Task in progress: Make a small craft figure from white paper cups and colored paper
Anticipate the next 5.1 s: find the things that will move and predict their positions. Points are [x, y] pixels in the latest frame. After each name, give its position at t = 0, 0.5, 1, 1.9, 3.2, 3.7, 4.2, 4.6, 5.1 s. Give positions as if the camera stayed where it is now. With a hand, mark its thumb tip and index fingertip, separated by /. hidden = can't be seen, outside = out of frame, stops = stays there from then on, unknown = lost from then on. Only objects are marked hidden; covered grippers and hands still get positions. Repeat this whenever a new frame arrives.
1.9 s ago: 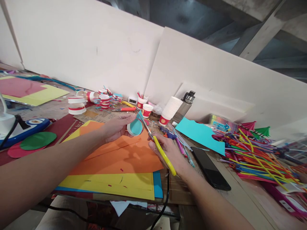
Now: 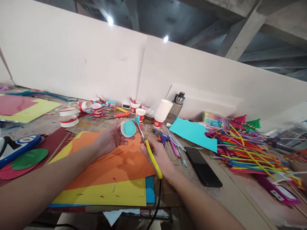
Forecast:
yellow and red handled scissors: [147, 145] [150, 137] [158, 132] hidden hidden [150, 143] stops
cut paper cup with teal paper lining: [129, 128] [138, 116] [146, 111] [136, 123] [131, 128] stops
left hand: [122, 118]/[130, 126] [119, 124]/[125, 131] [134, 144]/[134, 144] [133, 113]/[138, 117] [131, 115]/[134, 124] [133, 117]/[136, 124] stops
right hand: [139, 146]/[141, 146] [145, 132]/[140, 136] [155, 125]/[148, 130] unknown

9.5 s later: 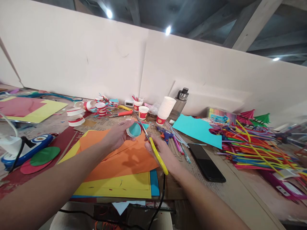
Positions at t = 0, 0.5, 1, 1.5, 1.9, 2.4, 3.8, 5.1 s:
left hand: [136, 119]/[139, 124] [135, 119]/[138, 124] [135, 119]/[138, 125] [132, 116]/[135, 123] [131, 118]/[136, 121] [130, 117]/[133, 120] [132, 118]/[135, 123] [133, 119]/[136, 124]

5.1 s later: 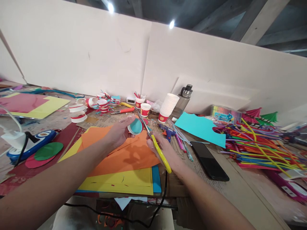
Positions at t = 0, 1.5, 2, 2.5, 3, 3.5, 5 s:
cut paper cup with teal paper lining: [136, 127] [136, 128] [135, 128] [135, 128] [134, 129] [133, 129] [128, 123]
left hand: [136, 115]/[138, 121] [137, 116]/[140, 121] [138, 116]/[139, 123] [137, 117]/[139, 122] [140, 117]/[139, 124] [138, 118]/[137, 125] [128, 114]/[133, 119]

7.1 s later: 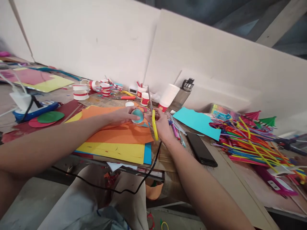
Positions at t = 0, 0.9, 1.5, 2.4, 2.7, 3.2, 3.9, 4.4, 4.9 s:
yellow and red handled scissors: [153, 118] [154, 117] [153, 118] [153, 118] [152, 121] [153, 117] [151, 124] [148, 129] [146, 133]
left hand: [141, 119]/[141, 113] [142, 114]/[144, 114] [140, 112]/[143, 113] [138, 109]/[143, 116] [138, 110]/[142, 117] [138, 112]/[142, 117] [138, 111]/[138, 121] [136, 114]/[137, 124] [136, 116]/[137, 124]
right hand: [143, 115]/[148, 111] [143, 117]/[149, 112] [142, 117]/[148, 112] [143, 117]/[149, 113] [143, 120]/[148, 113] [144, 116]/[146, 113] [148, 121]/[148, 124] [148, 127]/[145, 127] [147, 133]/[145, 131]

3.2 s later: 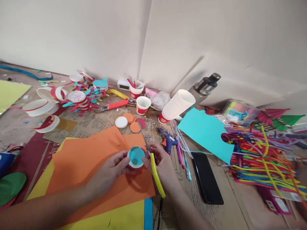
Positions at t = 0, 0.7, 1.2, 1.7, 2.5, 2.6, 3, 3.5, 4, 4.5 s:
yellow and red handled scissors: [152, 161] [150, 164] [146, 167] [144, 169] [148, 167] [153, 165] [159, 174] [151, 173] [146, 179] hidden
cut paper cup with teal paper lining: [136, 157] [133, 159] [133, 163] [134, 164] [128, 156] [125, 156] [127, 169] [131, 172] [124, 174] [119, 150]
left hand: [130, 155]/[137, 156] [130, 155]/[132, 161] [128, 158]/[132, 165] [128, 159]/[132, 166] [123, 155]/[126, 157] [120, 155]/[123, 158] [124, 170]/[127, 165] [126, 169]/[134, 162] [124, 163]/[129, 165] [109, 137]/[122, 142]
right hand: [139, 161]/[143, 147] [146, 157]/[145, 159] [146, 165]/[142, 161] [145, 171]/[143, 163] [144, 161]/[144, 159] [143, 162]/[145, 158] [141, 179]/[150, 157] [133, 181]/[147, 158] [133, 189]/[143, 163] unknown

